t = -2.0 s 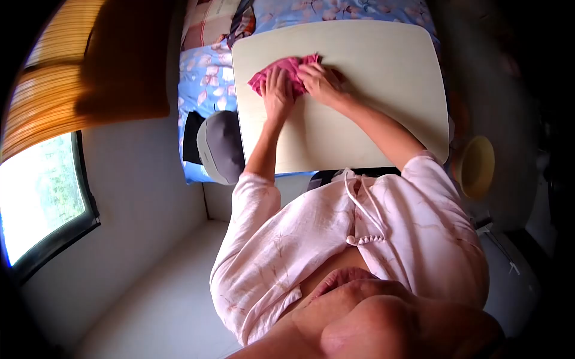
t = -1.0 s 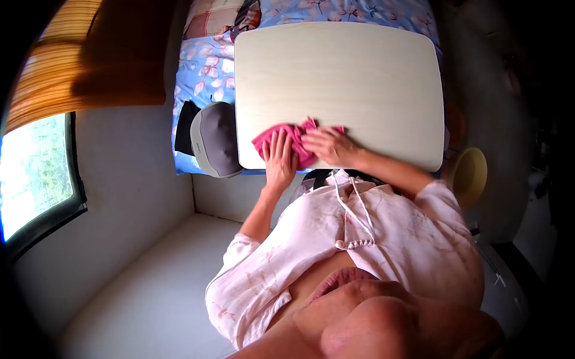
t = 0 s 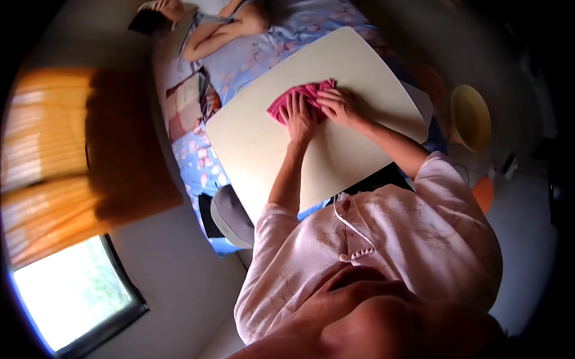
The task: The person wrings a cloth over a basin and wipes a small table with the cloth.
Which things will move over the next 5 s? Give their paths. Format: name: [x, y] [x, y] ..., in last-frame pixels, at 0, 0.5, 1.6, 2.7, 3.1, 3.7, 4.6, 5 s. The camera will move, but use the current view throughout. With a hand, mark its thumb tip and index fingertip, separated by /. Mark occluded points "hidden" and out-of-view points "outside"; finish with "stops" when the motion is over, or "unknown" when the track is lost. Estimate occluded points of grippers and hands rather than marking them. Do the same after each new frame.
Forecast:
pink cloth: [304, 101] [340, 85] [316, 84] [250, 103] [337, 50] [267, 130] [225, 117] [241, 106]
left hand: [313, 105]/[301, 90] [349, 96]/[336, 76] [329, 97]/[317, 78] [248, 103]/[239, 96] [336, 48]/[330, 38] [268, 133]/[255, 121] [220, 120]/[206, 119] [238, 107]/[225, 101]
right hand: [322, 102]/[318, 97] [357, 83]/[353, 73] [333, 86]/[325, 73] [261, 98]/[254, 91] [350, 47]/[349, 38] [274, 126]/[262, 118] [233, 118]/[225, 110] [249, 101]/[243, 95]

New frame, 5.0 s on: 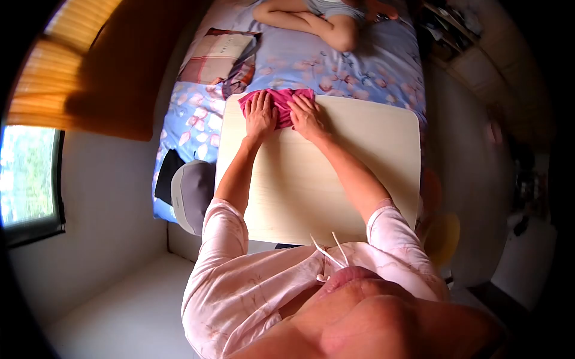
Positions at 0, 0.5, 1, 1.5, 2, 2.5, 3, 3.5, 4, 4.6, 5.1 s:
pink cloth: [279, 107] [377, 118] [345, 199] [333, 156] [311, 170] [305, 220] [293, 216] [310, 167] [346, 150] [364, 181] [359, 226]
left hand: [275, 105]/[267, 89] [376, 117]/[375, 100] [338, 212]/[344, 193] [332, 159]/[329, 139] [313, 176]/[306, 153] [298, 228]/[300, 207] [288, 227]/[289, 210] [315, 178]/[314, 154] [347, 154]/[346, 135] [361, 191]/[370, 168] [348, 235]/[361, 221]
right hand: [290, 109]/[288, 98] [387, 120]/[388, 109] [355, 205]/[353, 197] [344, 163]/[343, 148] [322, 178]/[316, 161] [320, 233]/[313, 223] [308, 231]/[300, 223] [324, 178]/[319, 168] [359, 157]/[357, 143] [373, 193]/[374, 181] [369, 244]/[365, 235]

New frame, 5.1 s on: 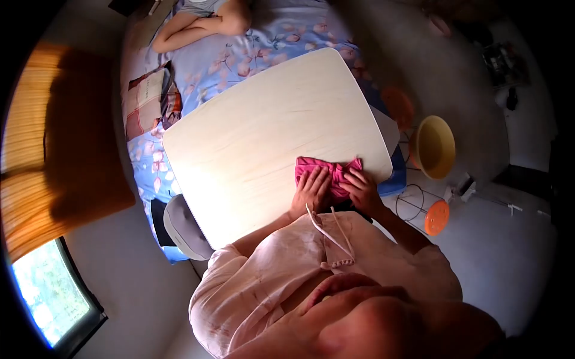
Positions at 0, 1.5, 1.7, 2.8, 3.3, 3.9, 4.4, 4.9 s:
pink cloth: [330, 177] [333, 147] [316, 96] [321, 141] [315, 78] [318, 73] [356, 148] [323, 188]
left hand: [325, 191]/[328, 172] [332, 156]/[330, 131] [319, 103]/[310, 81] [321, 154]/[317, 129] [320, 101]/[314, 79] [329, 93]/[325, 70] [356, 151]/[357, 126] [314, 196]/[315, 175]
right hand: [350, 188]/[341, 182] [349, 153]/[340, 142] [330, 92]/[322, 81] [345, 148]/[335, 139] [337, 93]/[330, 80] [347, 85]/[340, 70] [376, 147]/[374, 133] [337, 186]/[328, 180]

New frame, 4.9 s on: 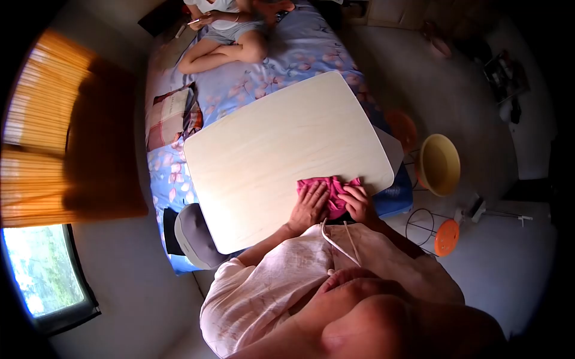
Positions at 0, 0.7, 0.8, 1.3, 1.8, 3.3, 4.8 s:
pink cloth: [330, 195] [300, 198] [292, 177] [291, 203] [257, 162] [293, 197] [318, 166]
left hand: [321, 202]/[322, 181] [299, 206]/[293, 184] [289, 179]/[278, 156] [293, 219]/[287, 200] [262, 182]/[254, 165] [294, 208]/[287, 188] [320, 178]/[315, 155]
right hand: [343, 194]/[335, 187] [318, 193]/[306, 187] [300, 165]/[289, 156] [312, 210]/[300, 204] [275, 178]/[265, 169] [315, 202]/[305, 196] [337, 173]/[327, 167]

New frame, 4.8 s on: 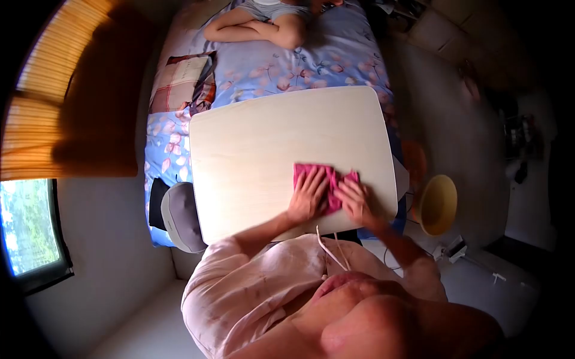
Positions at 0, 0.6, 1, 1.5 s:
pink cloth: [326, 186] [343, 198] [346, 122] [354, 164]
left hand: [325, 199]/[327, 175] [339, 210]/[344, 188] [345, 135]/[344, 115] [353, 176]/[359, 157]
right hand: [343, 198]/[336, 190] [362, 210]/[354, 204] [360, 126]/[357, 115] [368, 173]/[365, 162]

